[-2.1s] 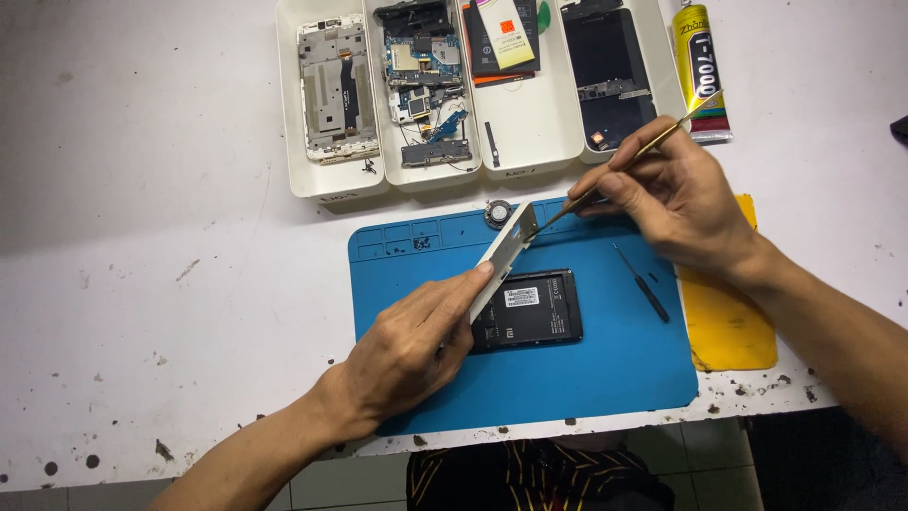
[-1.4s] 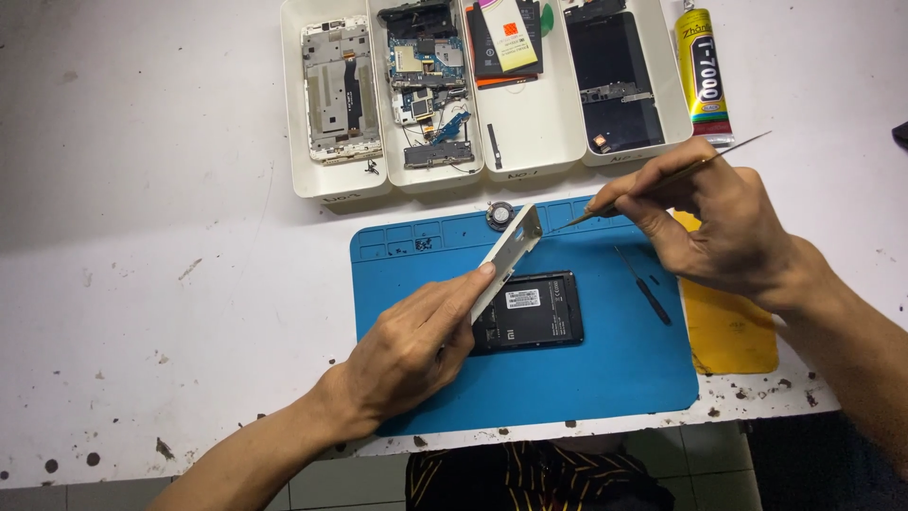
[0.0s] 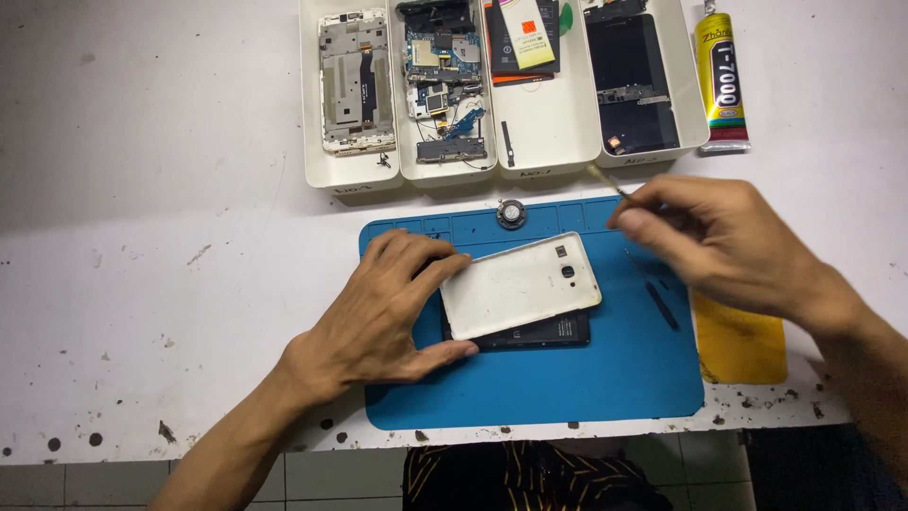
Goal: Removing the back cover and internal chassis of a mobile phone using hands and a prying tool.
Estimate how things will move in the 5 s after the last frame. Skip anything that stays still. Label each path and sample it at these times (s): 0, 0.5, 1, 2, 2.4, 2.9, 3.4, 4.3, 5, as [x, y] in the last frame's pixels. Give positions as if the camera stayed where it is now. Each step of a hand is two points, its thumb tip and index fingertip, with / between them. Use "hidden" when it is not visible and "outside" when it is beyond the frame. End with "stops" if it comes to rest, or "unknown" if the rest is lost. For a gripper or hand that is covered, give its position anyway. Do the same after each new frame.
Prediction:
thin metal prying tool: [636, 204] [717, 216] [634, 215] [640, 253] [634, 255] [536, 257] [528, 265] [671, 252] [664, 268]
left hand: [476, 354]/[467, 263] [474, 354]/[470, 262] [472, 335]/[465, 250] [469, 332]/[466, 278] [470, 332]/[465, 275] [467, 332]/[433, 204] [469, 333]/[435, 202] [467, 350]/[462, 229] [440, 271]/[433, 242]
right hand: [631, 228]/[612, 227] [785, 234]/[675, 224] [663, 252]/[627, 207] [653, 274]/[625, 243] [638, 274]/[612, 246] [550, 281]/[528, 250] [543, 280]/[511, 258] [685, 269]/[679, 249] [632, 303]/[624, 226]

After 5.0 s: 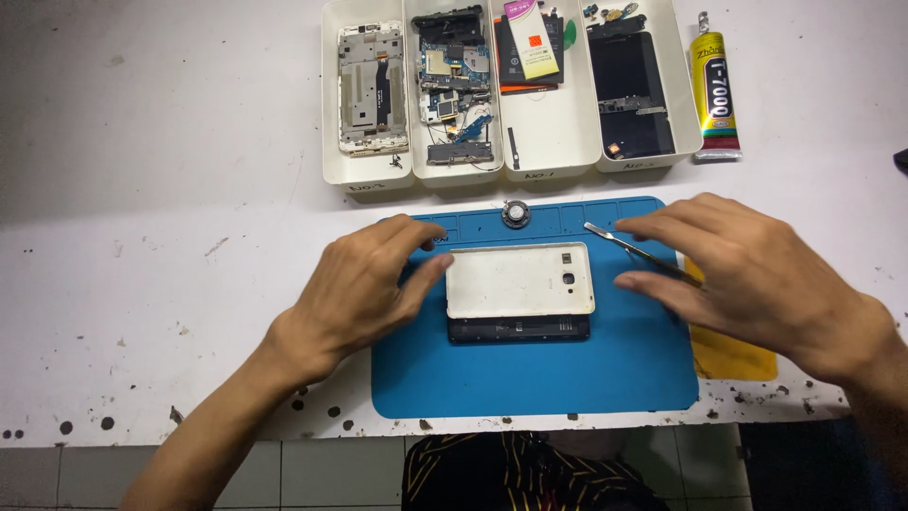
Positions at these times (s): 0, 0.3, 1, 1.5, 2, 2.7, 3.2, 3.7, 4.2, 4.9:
white phone back cover: [519, 281] [519, 281] [510, 282] [510, 282] [512, 285] [527, 284] [527, 274] [531, 285] [536, 283] [517, 303]
thin metal prying tool: [658, 263] [659, 261] [661, 258] [506, 333] [400, 320] [412, 323] stops
left hand: [447, 262]/[441, 235] [455, 280]/[455, 249] [437, 246]/[436, 227] [510, 315]/[516, 316] [410, 291]/[403, 297] [424, 287]/[403, 307] [461, 309]/[459, 224] [453, 279]/[483, 257] [430, 244]/[408, 281] [463, 299]/[484, 264]
right hand: [629, 296]/[621, 224] [570, 326]/[551, 233] [677, 271]/[670, 263] [514, 352]/[504, 333] [563, 339]/[543, 243] [592, 324]/[558, 234] [595, 309]/[565, 218] [601, 318]/[571, 222] [610, 320]/[600, 177] [584, 279]/[559, 249]

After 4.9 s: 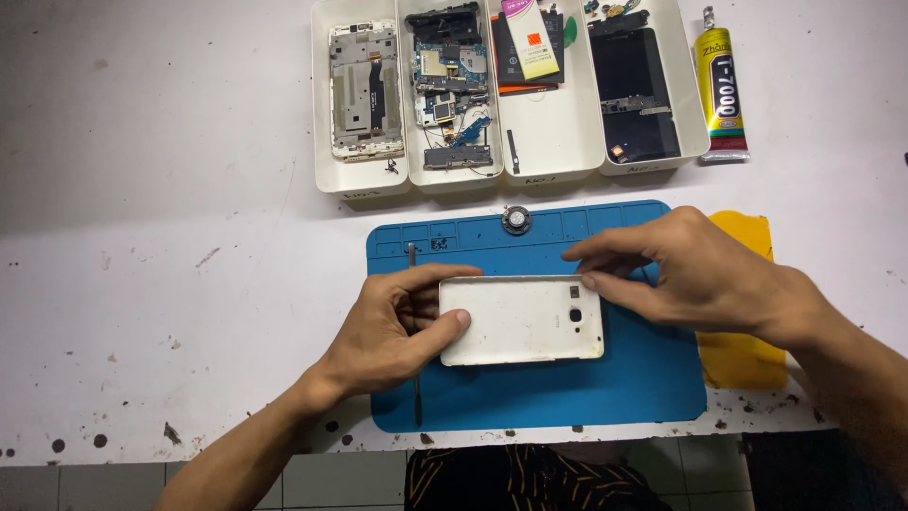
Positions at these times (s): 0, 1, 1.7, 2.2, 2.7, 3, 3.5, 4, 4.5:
white phone back cover: [521, 321] [527, 326] [532, 334] [528, 330] [526, 320] [536, 339] [542, 350] [533, 321] [524, 311]
left hand: [465, 316]/[485, 278] [466, 320]/[489, 288] [473, 322]/[496, 291] [468, 317]/[494, 288] [466, 311]/[487, 283] [481, 331]/[504, 299] [486, 337]/[511, 306] [470, 314]/[491, 282] [463, 297]/[482, 277]
right hand: [589, 292]/[563, 261] [558, 303]/[559, 283] [568, 308]/[550, 281] [585, 304]/[556, 273] [594, 321]/[572, 276] [550, 420]/[474, 299] [547, 434]/[470, 307] [618, 264]/[618, 232] [573, 359]/[549, 255]

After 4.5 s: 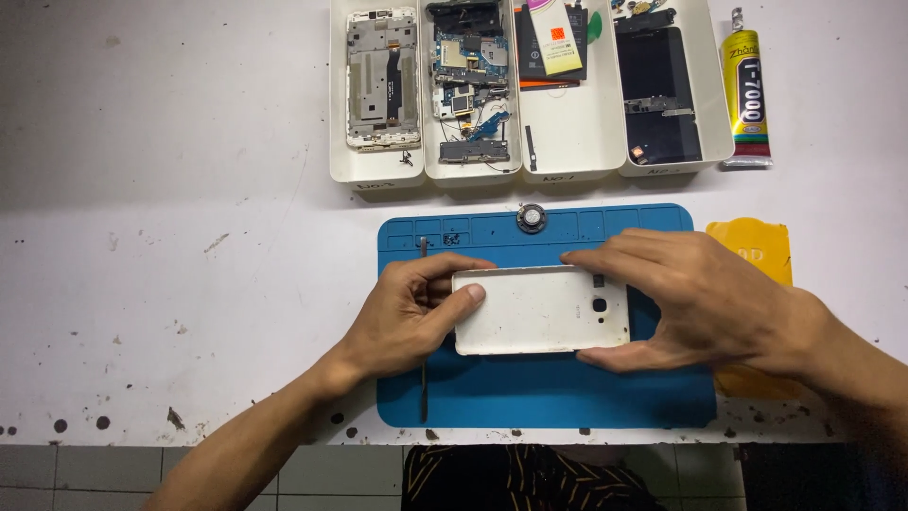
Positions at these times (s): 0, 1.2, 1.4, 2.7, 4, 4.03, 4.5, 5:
white phone back cover: [541, 311] [551, 304] [560, 295] [557, 314] [540, 299] [542, 299] [545, 308] [552, 317]
left hand: [478, 293]/[497, 274] [468, 277]/[475, 255] [453, 253]/[437, 252] [468, 297]/[478, 289] [503, 349]/[479, 250] [504, 351]/[480, 251] [508, 358]/[497, 265] [517, 368]/[507, 280]
right hand: [587, 361]/[568, 255] [579, 352]/[588, 258] [587, 343]/[598, 248] [600, 364]/[582, 263] [587, 291]/[584, 267] [586, 289]/[583, 270] [586, 299]/[575, 286] [582, 302]/[575, 299]

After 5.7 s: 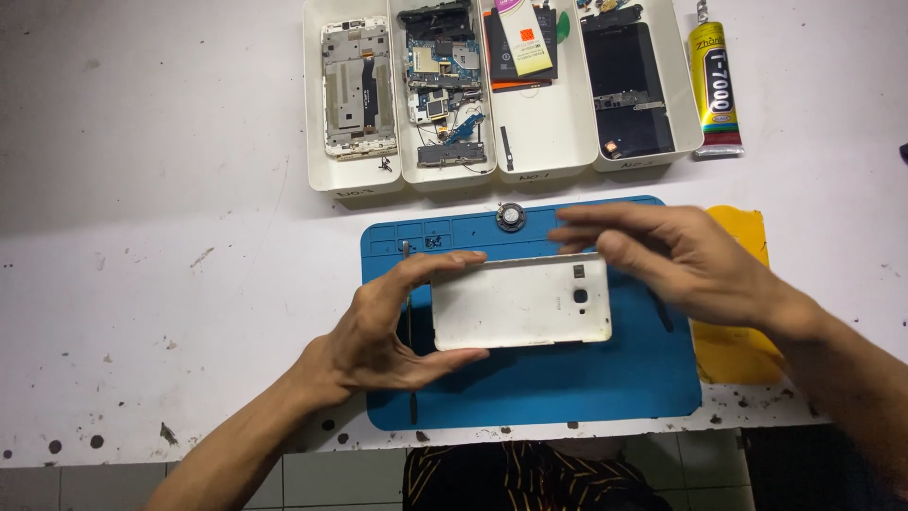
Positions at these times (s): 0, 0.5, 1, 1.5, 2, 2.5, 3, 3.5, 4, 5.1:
white phone back cover: [521, 302] [522, 302] [527, 314] [537, 318] [521, 297] [516, 296] [516, 297] [517, 302] [514, 270] [530, 293]
left hand: [484, 359]/[461, 263] [489, 361]/[460, 264] [497, 370]/[472, 271] [507, 373]/[481, 275] [487, 358]/[455, 253] [480, 356]/[444, 248] [478, 356]/[446, 245] [471, 364]/[471, 284] [450, 302]/[457, 269] [442, 285]/[455, 264]
right hand: [603, 251]/[561, 214] [545, 381]/[514, 279] [557, 326]/[497, 339] [536, 341]/[484, 327] [643, 252]/[638, 270] [587, 343]/[578, 246] [596, 293]/[589, 259] [594, 280]/[580, 266] [588, 281]/[614, 264] [596, 332]/[576, 227]

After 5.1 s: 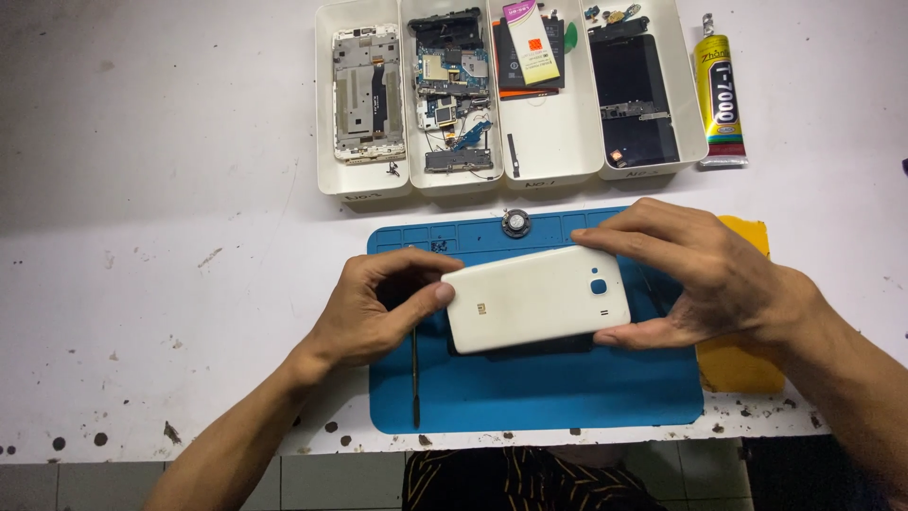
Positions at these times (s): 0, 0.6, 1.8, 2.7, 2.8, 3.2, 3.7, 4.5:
white phone back cover: [536, 299] [541, 297] [547, 336] [537, 336] [537, 333] [538, 348] [539, 329] [547, 318]
left hand: [450, 291]/[462, 270] [477, 347]/[478, 343] [499, 229]/[516, 245] [499, 299]/[510, 244] [497, 297]/[509, 242] [507, 311]/[522, 258] [501, 295]/[510, 242] [477, 256]/[491, 276]
right hand: [600, 339]/[583, 236] [600, 278]/[583, 209] [586, 285]/[559, 240] [628, 208]/[623, 271] [622, 222]/[580, 253] [570, 293]/[567, 256] [565, 333]/[544, 231] [580, 305]/[553, 222]

